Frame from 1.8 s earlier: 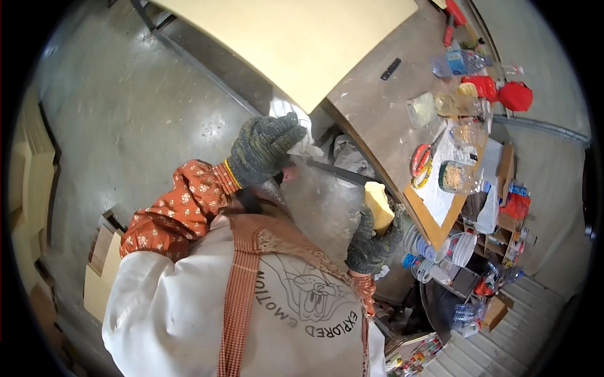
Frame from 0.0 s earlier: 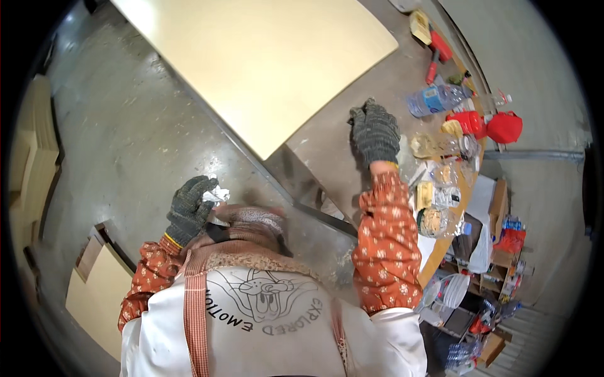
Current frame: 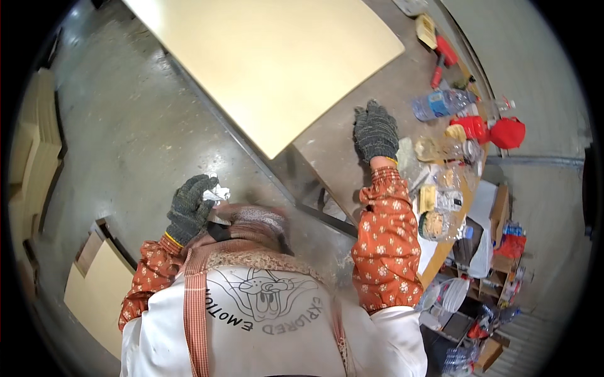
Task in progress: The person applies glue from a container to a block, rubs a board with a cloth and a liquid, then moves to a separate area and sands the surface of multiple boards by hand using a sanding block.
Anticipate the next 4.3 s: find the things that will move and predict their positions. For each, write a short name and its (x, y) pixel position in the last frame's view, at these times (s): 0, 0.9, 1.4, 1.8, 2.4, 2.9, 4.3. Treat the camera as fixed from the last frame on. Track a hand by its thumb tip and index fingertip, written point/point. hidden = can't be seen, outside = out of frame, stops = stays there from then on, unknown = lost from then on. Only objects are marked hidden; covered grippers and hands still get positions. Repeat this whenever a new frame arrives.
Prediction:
white cloth rag: (217, 193) (171, 178) (183, 130) (164, 107) (166, 111) (186, 145) (213, 159)
flat black metal blade: hidden (326, 197) (261, 170) (267, 162) (262, 179) (254, 193) (267, 164)
left hand: (211, 199)/(212, 180) (172, 179)/(168, 160) (178, 110)/(176, 83) (204, 104)/(228, 67) (208, 105)/(230, 69) (228, 174)/(251, 152) (242, 110)/(228, 119)
right hand: (360, 113)/(369, 108) (334, 192)/(330, 177) (284, 179)/(279, 168) (297, 179)/(282, 166) (291, 193)/(275, 176) (276, 206)/(271, 189) (287, 175)/(284, 162)

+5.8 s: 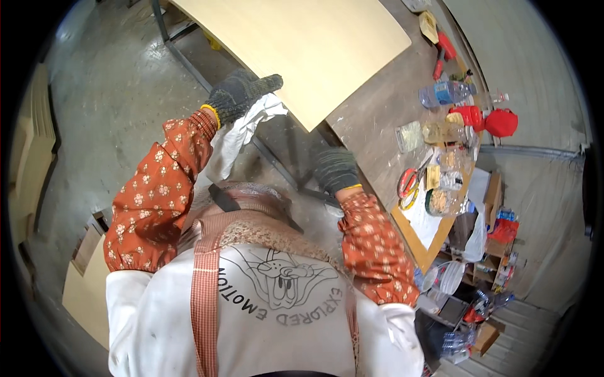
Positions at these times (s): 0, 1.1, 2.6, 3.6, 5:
white cloth rag: (245, 130) (242, 128) (247, 129) (238, 123) (236, 103)
grey-green sanding block: (409, 137) (409, 137) (305, 144) (317, 183) (306, 156)
left hand: (275, 87)/(263, 90) (281, 86)/(260, 95) (273, 96)/(288, 82) (260, 90)/(268, 82) (254, 77)/(261, 95)
right hand: (314, 160)/(316, 154) (312, 172)/(317, 164) (311, 157)/(306, 144) (297, 192)/(332, 174) (296, 129)/(312, 166)

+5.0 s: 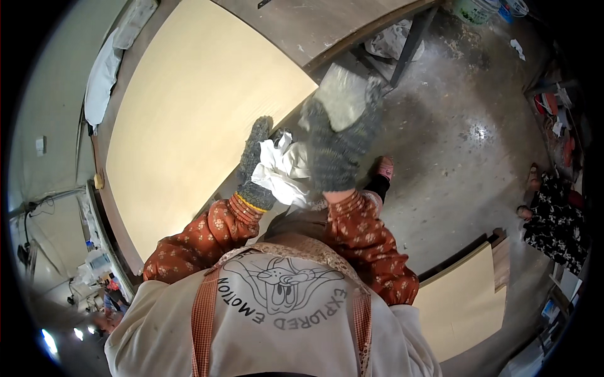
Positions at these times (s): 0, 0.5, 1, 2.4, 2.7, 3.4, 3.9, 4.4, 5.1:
white cloth rag: (281, 170) (280, 171) (290, 170) (377, 117) (329, 126) (324, 120) (332, 99) (375, 120) (400, 58)
grey-green sanding block: (342, 96) (331, 108) (339, 95) outside stops
left hand: (252, 152)/(272, 143) (253, 150)/(264, 140) (260, 142)/(273, 134) (334, 92)/(331, 73) (271, 64)/(282, 49) (278, 62)/(294, 57) (275, 65)/(292, 56) outside outside
right hand: (306, 111)/(356, 90) (304, 117)/(363, 92) (313, 113)/(358, 82) (377, 113)/(368, 95) (352, 126)/(359, 103) (343, 107)/(344, 91) (359, 80)/(348, 71) (414, 95)/(403, 80) (428, 32)/(402, 18)

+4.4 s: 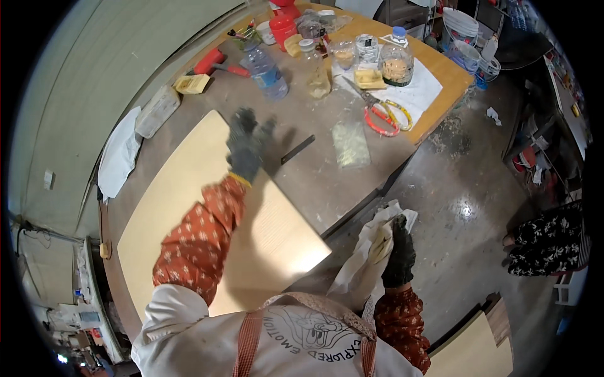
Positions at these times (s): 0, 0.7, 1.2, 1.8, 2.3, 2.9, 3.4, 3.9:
white cloth rag: (371, 253) (391, 214) (346, 224) (344, 209) (378, 264) (329, 246) (325, 249) (339, 249)
plastic water bottle with blue label: (265, 72) (255, 87) (297, 162) (310, 158) (250, 91) (261, 106) stops
left hand: (270, 125)/(252, 113) (261, 97)/(254, 81) (302, 174)/(318, 148) (309, 170)/(320, 132) (265, 85)/(256, 78) (312, 220)/(322, 213) (310, 216)/(318, 211) (311, 215)/(320, 209)
right hand: (401, 229)/(393, 216) (414, 184)/(395, 172) (362, 204)/(356, 186) (355, 210)/(369, 177) (390, 268)/(400, 256) (306, 253)/(309, 241) (325, 252)/(309, 243) (341, 254)/(337, 236)

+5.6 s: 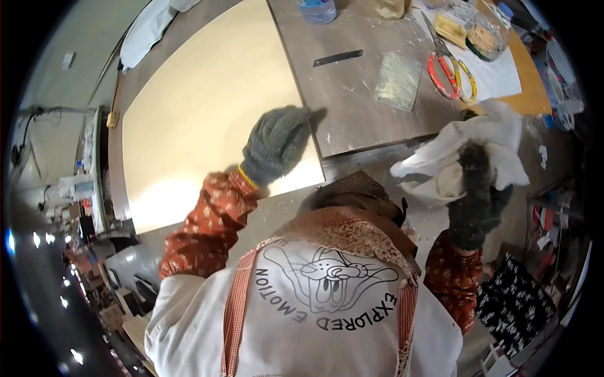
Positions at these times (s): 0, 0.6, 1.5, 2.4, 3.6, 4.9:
white cloth rag: (462, 151) (383, 113) (344, 173) (308, 133) (356, 58) (356, 58)
large pale wooden board: (208, 118) (208, 118) (179, 125) (155, 120) (165, 192) (165, 192)
left hand: (308, 130)/(314, 112) (286, 200)/(277, 179) (239, 163)/(275, 114) (231, 150)/(244, 97) (302, 189)/(304, 167) (293, 256)/(303, 240)
right hand: (483, 167)/(485, 147) (386, 129)/(379, 107) (336, 178)/(345, 161) (299, 129)/(308, 67) (299, 75)/(287, 50) (399, 147)/(397, 108)

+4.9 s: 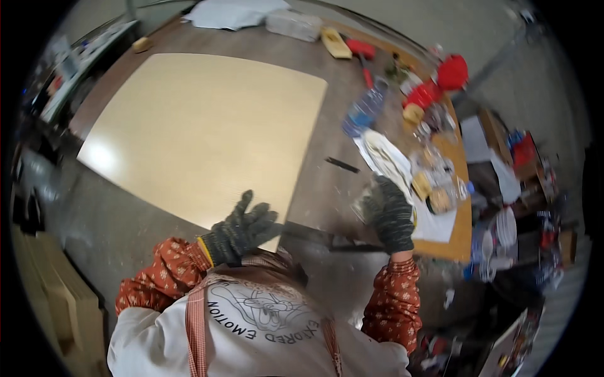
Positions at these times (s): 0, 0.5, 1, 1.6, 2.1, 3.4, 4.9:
white cloth rag: (385, 158) (377, 152) (298, 171) (210, 206) (196, 191) (142, 162) (157, 161)
clear bottle of yellowish liquid with white cap: (410, 137) (410, 137) (410, 137) (364, 116) (322, 101) (163, 99) (157, 148)
left hand: (261, 238)/(281, 227) (251, 242)/(273, 229) (299, 177)/(304, 164) (214, 190)/(209, 178) (176, 170)/(180, 159) (150, 140)/(140, 139) (141, 155)/(143, 146)
right hand: (369, 200)/(378, 183) (381, 172)/(400, 155) (314, 219)/(312, 200) (382, 122)/(413, 112) (285, 143)/(298, 102) (153, 106)/(157, 93) (156, 156)/(160, 155)

